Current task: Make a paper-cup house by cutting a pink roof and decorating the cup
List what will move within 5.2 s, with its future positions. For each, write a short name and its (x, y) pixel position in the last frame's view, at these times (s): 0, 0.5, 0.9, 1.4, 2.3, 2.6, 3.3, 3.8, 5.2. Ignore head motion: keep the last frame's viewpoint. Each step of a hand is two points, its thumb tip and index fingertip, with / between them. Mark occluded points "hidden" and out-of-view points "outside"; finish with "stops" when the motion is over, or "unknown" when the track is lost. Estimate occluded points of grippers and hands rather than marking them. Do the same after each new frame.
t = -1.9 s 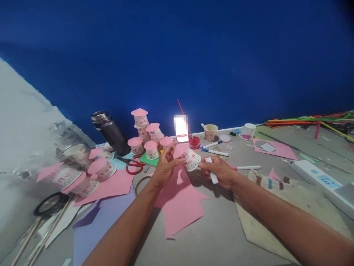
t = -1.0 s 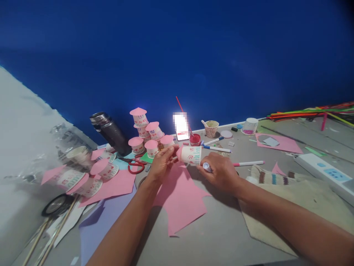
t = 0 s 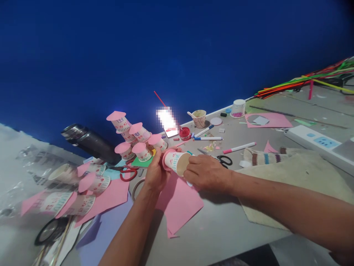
decorated paper-cup house with pink roof: (176, 162) (172, 167) (175, 159) (176, 159) (177, 158) (181, 149) (166, 149) (152, 149) (117, 192)
white glue stick: (191, 178) (192, 176) (192, 174) (201, 163) (200, 163) (205, 155) (204, 162) (206, 156) (207, 152)
left hand: (162, 144)/(176, 149) (155, 145)/(174, 150) (156, 145)/(175, 147) (159, 149)/(165, 144) (160, 150)/(173, 151) (173, 158)/(174, 145) (169, 157)/(160, 148) (154, 154)/(148, 146) (104, 200)/(114, 187)
right hand: (186, 175)/(188, 177) (184, 182)/(184, 183) (185, 173)/(188, 176) (185, 159)/(191, 162) (184, 160)/(191, 161) (191, 144)/(199, 149) (188, 151)/(191, 158) (194, 142)/(198, 151) (197, 137)/(203, 152)

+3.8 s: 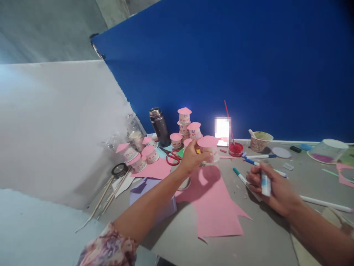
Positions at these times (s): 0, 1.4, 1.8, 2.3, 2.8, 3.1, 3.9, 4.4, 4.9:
decorated paper-cup house with pink roof: (209, 149) (173, 168) (154, 164) stops
white glue stick: (265, 183) (270, 179) (268, 180) (267, 179) (256, 165) (256, 165) (264, 162) (259, 170) (259, 171)
large pink paper sheet with round cutouts: (213, 203) (213, 203) (213, 203) (213, 203) (210, 192) (221, 209) (237, 230) (224, 215) (224, 215)
left hand: (212, 154)/(205, 144) (167, 169)/(171, 163) (159, 167)/(151, 165) (172, 197)/(176, 196) (225, 250)/(223, 225) (224, 255)/(221, 250) (225, 253)/(230, 246) (159, 147)/(160, 151) (132, 122)/(130, 123)
right hand: (255, 161)/(254, 173) (262, 158)/(262, 176) (259, 158)/(262, 176) (262, 157)/(262, 175) (261, 155)/(255, 162) (259, 157)/(257, 164) (259, 158)/(257, 157) (251, 169)/(250, 166) (251, 171)/(250, 168)

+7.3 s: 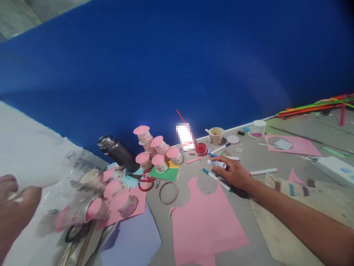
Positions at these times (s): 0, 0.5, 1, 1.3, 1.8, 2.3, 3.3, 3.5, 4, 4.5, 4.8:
white glue stick: (217, 163) (229, 145) (233, 148) (237, 147) hidden hidden hidden (242, 156) stops
white marker with pink end: (264, 171) (264, 171) (264, 171) (264, 171) (264, 171) (264, 171) (239, 167) (218, 206) (218, 195) (258, 139) (233, 161)
pink marker cap: (246, 173) (246, 173) (246, 173) (246, 173) (246, 173) (246, 173) (233, 165) (211, 201) (202, 199) (192, 191) (187, 187)
right hand: (213, 165)/(210, 160) (225, 148)/(225, 144) (236, 149)/(231, 145) (240, 150)/(235, 146) (238, 145)/(238, 145) (233, 149)/(232, 150) (241, 169)/(239, 168) (217, 199)/(216, 200) (211, 193)/(207, 191) (249, 128)/(253, 135) (222, 157)/(224, 158)

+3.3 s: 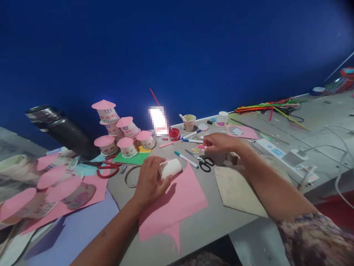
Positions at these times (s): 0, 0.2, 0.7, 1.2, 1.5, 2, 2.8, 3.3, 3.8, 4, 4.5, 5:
plain white paper cup: (171, 168) (167, 164) (167, 164) (167, 164) (168, 163) (155, 157) (162, 167) (160, 167) (164, 169) (163, 172) stops
white marker with pink end: (205, 147) (184, 175) (186, 162) (221, 118) (201, 135) (197, 140) (186, 143) (192, 131) (186, 156) (186, 158) (181, 168) (181, 168)
pink marker cap: (201, 147) (179, 176) (171, 174) (162, 168) (156, 165) (147, 159) stops
left hand: (169, 173)/(167, 162) (181, 180)/(179, 172) (172, 175)/(169, 182) (144, 154)/(144, 164) (165, 162)/(163, 152) (150, 154)/(159, 151) (156, 160)/(168, 158) (154, 160)/(165, 158) (157, 161)/(168, 159) (157, 161)/(169, 159) stops
right hand: (207, 151)/(206, 150) (185, 174)/(184, 175) (179, 165)/(176, 166) (215, 110)/(217, 118) (192, 136)/(193, 139) (190, 137)/(191, 142) (180, 139)/(185, 143) (189, 123)/(192, 129) (179, 157)/(180, 158) (180, 160)/(179, 163) (176, 172)/(173, 173) (177, 171)/(175, 171)

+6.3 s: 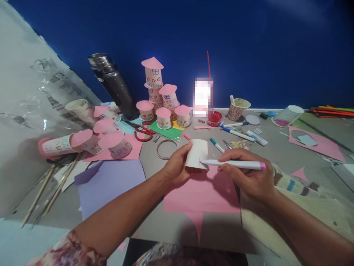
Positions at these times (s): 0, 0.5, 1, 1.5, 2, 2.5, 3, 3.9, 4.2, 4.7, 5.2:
white marker with pink end: (233, 164) (232, 166) (233, 163) (232, 166) (232, 164) (232, 166) (231, 169) (229, 174) (232, 170) (232, 172) (233, 174)
right hand: (219, 163)/(219, 163) (219, 166)/(217, 166) (221, 164)/(218, 164) (219, 165)/(216, 165) (220, 162)/(217, 165) (219, 164)/(217, 165) (218, 167)/(215, 168) (216, 172)/(211, 171) (219, 167)/(214, 166) (218, 169)/(212, 168) (219, 169)/(216, 170)

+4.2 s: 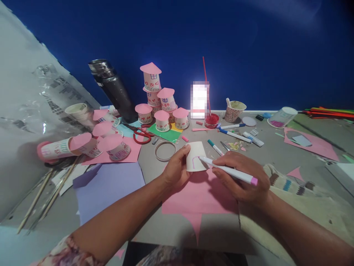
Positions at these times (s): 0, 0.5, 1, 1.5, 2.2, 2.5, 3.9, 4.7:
white marker with pink end: (228, 170) (227, 172) (229, 174) (231, 174) (232, 173) (234, 174) (236, 176) (228, 180)
left hand: (191, 144)/(198, 144) (192, 145)/(199, 145) (192, 146)/(201, 146) (190, 146)/(201, 145) (190, 146)/(201, 145) (190, 145)/(201, 144) (191, 144)/(200, 146) (199, 147)/(200, 151)
right hand: (215, 168)/(210, 167) (215, 170)/(208, 169) (216, 170)/(212, 170) (217, 169)/(214, 170) (218, 168)/(216, 170) (221, 169)/(218, 171) (221, 172)/(216, 174) (215, 176)/(210, 177)

